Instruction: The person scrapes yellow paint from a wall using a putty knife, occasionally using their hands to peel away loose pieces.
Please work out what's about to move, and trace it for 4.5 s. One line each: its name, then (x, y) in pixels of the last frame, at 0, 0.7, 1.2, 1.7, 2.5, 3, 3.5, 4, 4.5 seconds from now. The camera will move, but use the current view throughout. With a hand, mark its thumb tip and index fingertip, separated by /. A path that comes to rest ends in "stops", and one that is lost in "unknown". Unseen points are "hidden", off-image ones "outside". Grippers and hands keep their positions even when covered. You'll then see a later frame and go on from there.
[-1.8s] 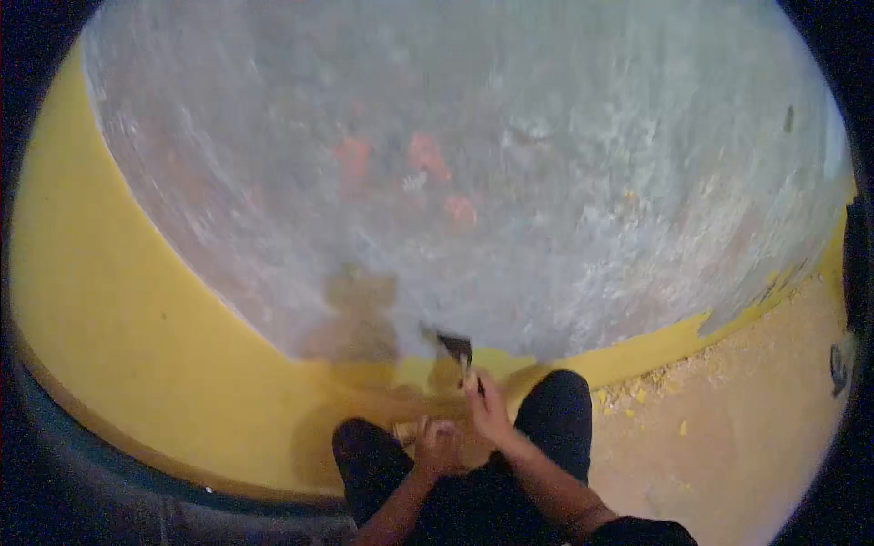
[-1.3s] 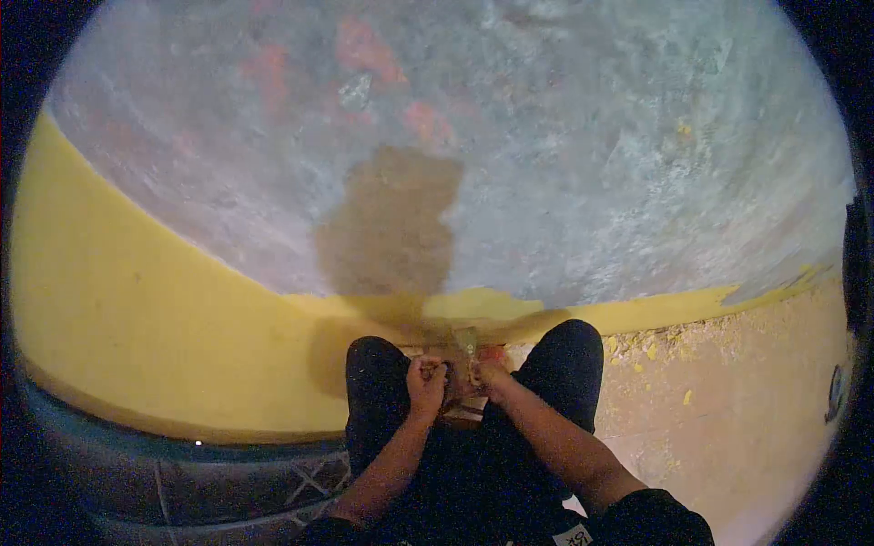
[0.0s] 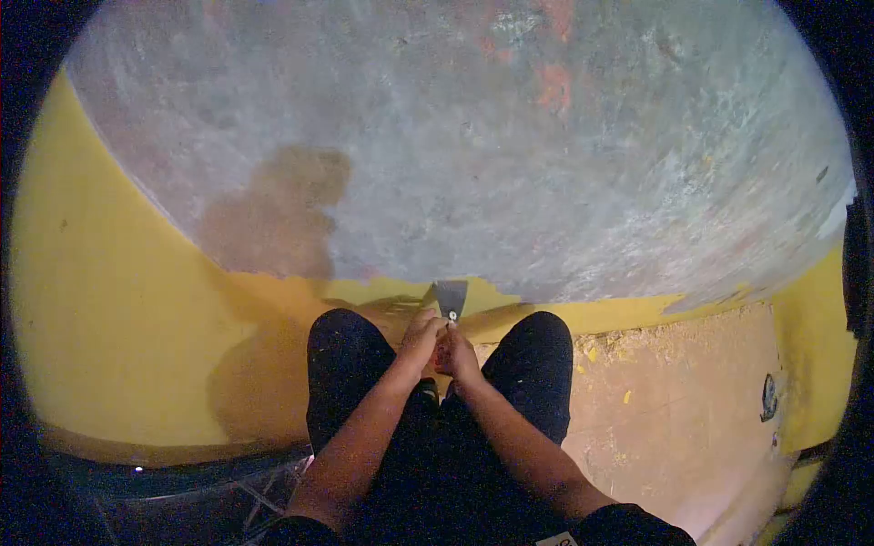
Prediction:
metal putty knife: (452, 311) (457, 294) (454, 316) (460, 309) (456, 322) (445, 320) (438, 313) (459, 309) (442, 315)
left hand: (441, 319)/(439, 313) (468, 325)/(457, 310) (449, 308)/(455, 313) (480, 328)/(461, 315) (459, 337)/(449, 333) (443, 343)/(441, 335) (433, 331)/(429, 324) (454, 330)/(455, 324) (437, 334)/(438, 336)
right hand: (451, 321)/(435, 336) (456, 304)/(449, 315) (458, 319)/(452, 317) (459, 303)/(457, 304) (452, 321)/(450, 319) (448, 318)/(478, 297) (429, 328)/(449, 299) (454, 324)/(476, 290) (435, 333)/(455, 295)

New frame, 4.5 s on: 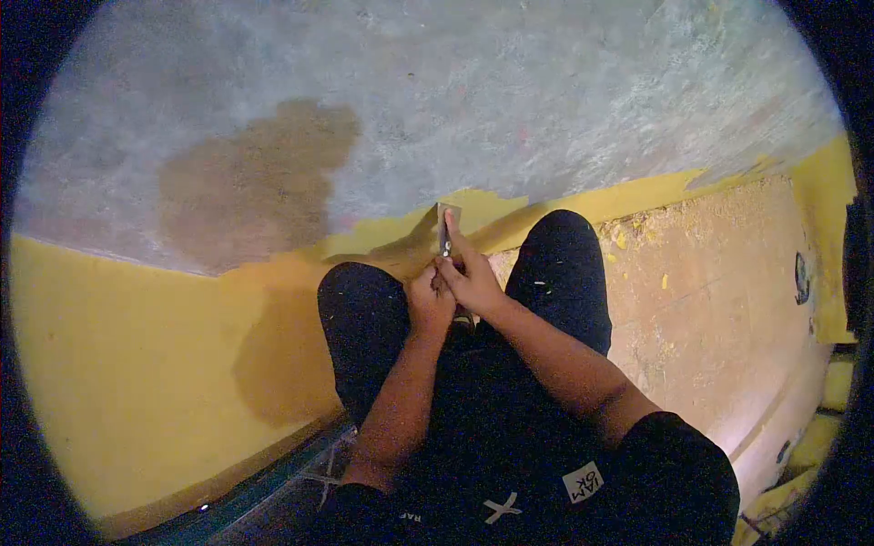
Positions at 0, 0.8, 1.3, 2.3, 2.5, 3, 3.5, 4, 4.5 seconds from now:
metal putty knife: (445, 240) (438, 241) (448, 220) (437, 237) (434, 239) (431, 239) (422, 248) (441, 247) (425, 243)
left hand: (445, 263)/(448, 264) (443, 260)/(442, 258) (438, 242)/(436, 232) (442, 257)/(444, 265) (440, 256)/(440, 264) (436, 258)/(436, 261) (426, 266)/(422, 261) (436, 274)/(432, 266) (427, 260)/(428, 252)
right hand: (442, 262)/(453, 214) (437, 269)/(445, 226) (439, 252)/(463, 209) (281, 509)/(284, 452) (286, 510)/(288, 457) (295, 496)/(296, 448) (296, 488)/(298, 438) (298, 483)/(297, 427) (433, 257)/(449, 213)

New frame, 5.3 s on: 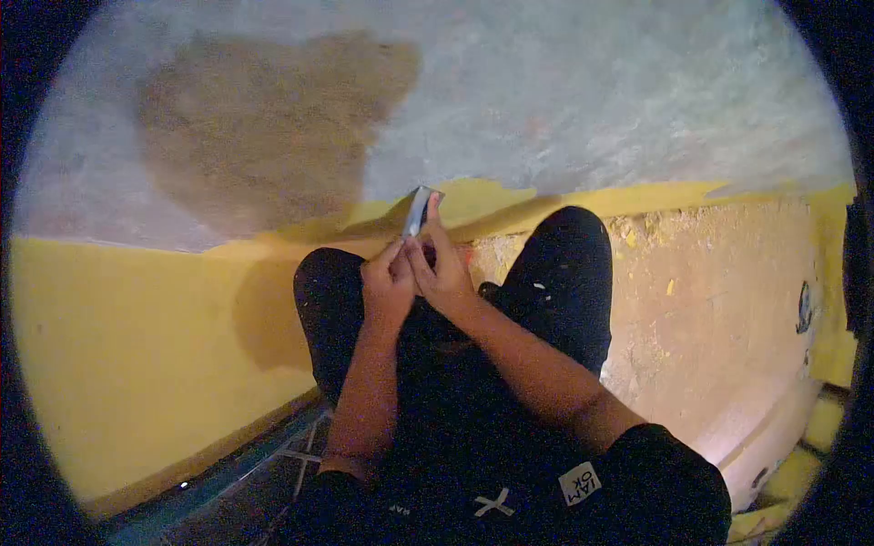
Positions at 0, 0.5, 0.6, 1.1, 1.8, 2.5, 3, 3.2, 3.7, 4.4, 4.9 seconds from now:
metal putty knife: (415, 224) (467, 216) (449, 223) (439, 237) (466, 204) (423, 232) (413, 234) (446, 213) (437, 227) (428, 229) (430, 230)
left hand: (406, 245)/(407, 236) (457, 239)/(461, 230) (438, 246)/(442, 239) (435, 261)/(438, 250) (446, 235)/(447, 223) (422, 256)/(419, 243) (407, 257)/(406, 241) (432, 241)/(433, 224) (431, 252)/(430, 239) (424, 250)/(426, 242) (423, 252)/(423, 243)
right hand: (416, 240)/(441, 194) (456, 234)/(498, 187) (438, 242)/(479, 193) (430, 253)/(445, 205) (451, 229)/(482, 188) (420, 260)/(439, 208) (410, 256)/(432, 201) (436, 240)/(472, 191) (426, 253)/(461, 199) (423, 256)/(448, 199) (425, 259)/(450, 199)

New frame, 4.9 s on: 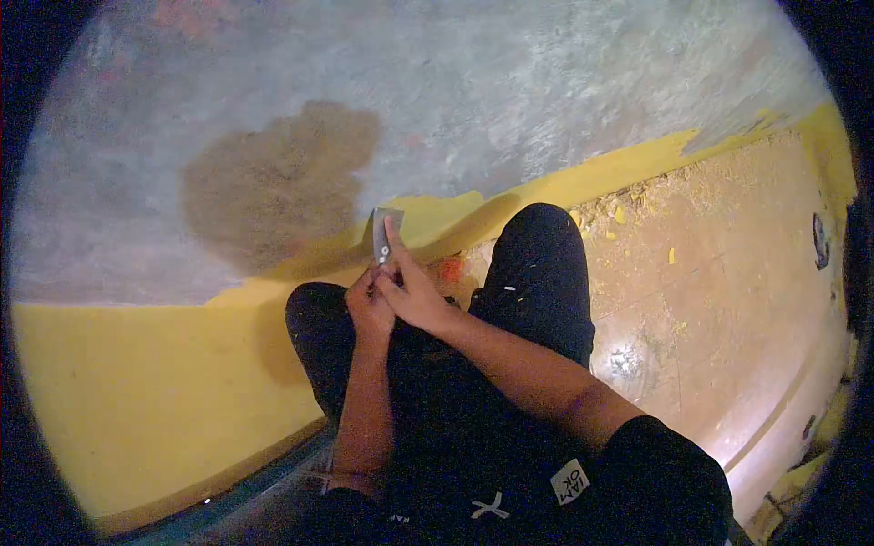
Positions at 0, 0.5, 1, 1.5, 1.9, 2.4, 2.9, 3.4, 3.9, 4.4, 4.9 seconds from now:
metal putty knife: (384, 250) (454, 218) (377, 261) (363, 279) (371, 261) (430, 219) (364, 261) (366, 262) (414, 224) (398, 251) (367, 265)
left hand: (385, 270)/(384, 263) (450, 240)/(451, 235) (381, 276)/(392, 271) (367, 299)/(360, 277) (374, 277)/(374, 258) (422, 244)/(424, 220) (364, 283)/(359, 265) (372, 283)/(372, 269) (404, 246)/(406, 234) (397, 268)/(401, 253) (371, 282)/(374, 265)
right hand: (381, 275)/(393, 220) (444, 236)/(473, 188) (372, 276)/(382, 226) (358, 296)/(366, 250) (368, 277)/(381, 229) (419, 243)/(444, 195) (365, 287)/(370, 236) (361, 286)/(368, 234) (407, 251)/(435, 203) (393, 272)/(417, 217) (370, 288)/(372, 234)

